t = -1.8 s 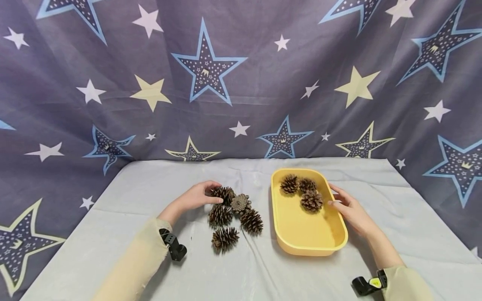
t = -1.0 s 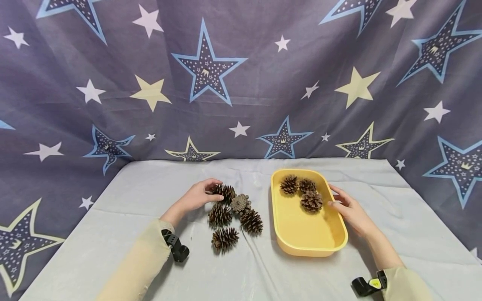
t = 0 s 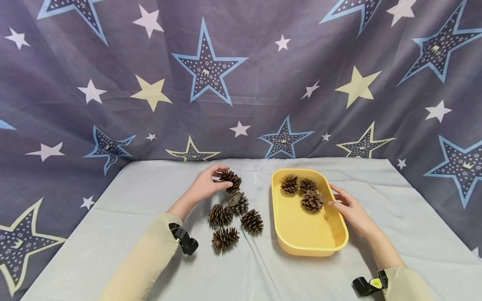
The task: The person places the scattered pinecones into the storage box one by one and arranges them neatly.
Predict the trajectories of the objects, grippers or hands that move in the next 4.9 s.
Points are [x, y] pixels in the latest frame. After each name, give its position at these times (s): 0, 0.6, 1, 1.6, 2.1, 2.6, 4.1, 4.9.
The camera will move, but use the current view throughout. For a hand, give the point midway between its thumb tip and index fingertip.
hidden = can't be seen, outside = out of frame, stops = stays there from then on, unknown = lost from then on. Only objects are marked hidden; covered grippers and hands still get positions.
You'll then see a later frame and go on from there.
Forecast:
brown pinecone: [230, 181] [247, 175] [264, 176] [285, 185] [289, 192] [293, 197] stops
left hand: [224, 175] [241, 169] [258, 169] [280, 179] [288, 188] [291, 193] [290, 193] [280, 187]

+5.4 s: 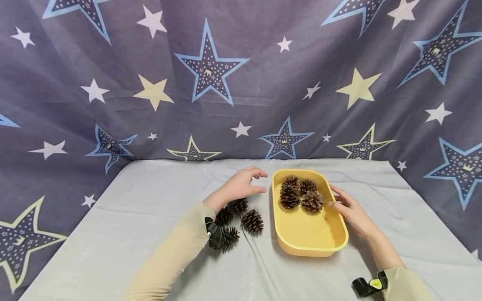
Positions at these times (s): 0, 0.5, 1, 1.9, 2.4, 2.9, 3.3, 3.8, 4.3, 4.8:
brown pinecone: [238, 205] [238, 205] [238, 200] [239, 193] [243, 182] [255, 180] [263, 181] [275, 183] [287, 187] [297, 194]
left hand: [260, 182] [242, 186] [240, 199] [240, 193] [245, 182] [257, 181] [265, 181] [277, 182] [290, 188] [300, 196]

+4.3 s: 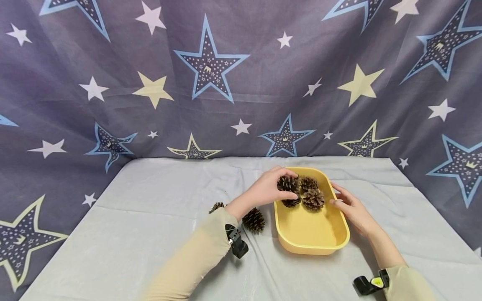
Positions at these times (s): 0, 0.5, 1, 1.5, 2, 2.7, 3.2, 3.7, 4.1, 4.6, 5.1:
brown pinecone: [288, 185] [298, 192] [305, 201] [311, 209] [314, 212] [317, 215] stops
left hand: [290, 186] [301, 194] [307, 202] [312, 212] [314, 212] [316, 215] [316, 216] [317, 217] [307, 210] [283, 202] [264, 203]

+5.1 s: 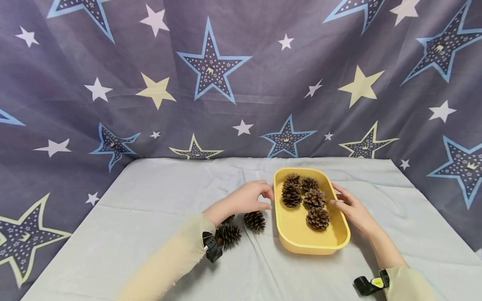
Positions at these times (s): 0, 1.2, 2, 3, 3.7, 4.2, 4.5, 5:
brown pinecone: [255, 221] [258, 222] [259, 211] [280, 200] [300, 204] [301, 207] stops
left hand: [265, 203] [257, 228] [260, 216] [285, 204] [304, 208] [304, 212] [303, 212] [300, 212]

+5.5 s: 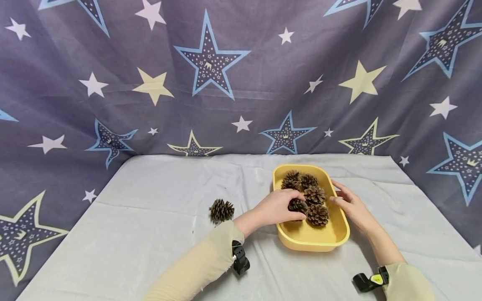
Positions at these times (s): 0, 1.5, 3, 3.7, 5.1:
left hand: [298, 208] [295, 206] [285, 197] [246, 189] [226, 205]

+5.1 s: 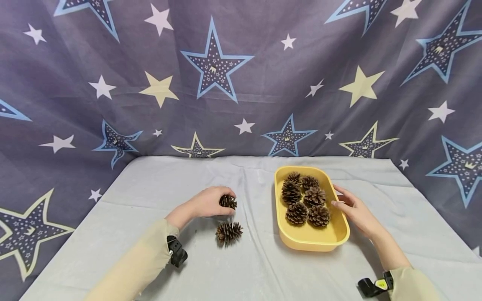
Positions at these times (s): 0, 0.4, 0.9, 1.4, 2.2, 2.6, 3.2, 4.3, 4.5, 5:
brown pinecone: [227, 201] [235, 194] [249, 192] [269, 194] [300, 203] [309, 214] [317, 224] [324, 228] stops
left hand: [229, 204] [238, 195] [251, 192] [271, 191] [304, 204] [313, 214] [319, 224] stops

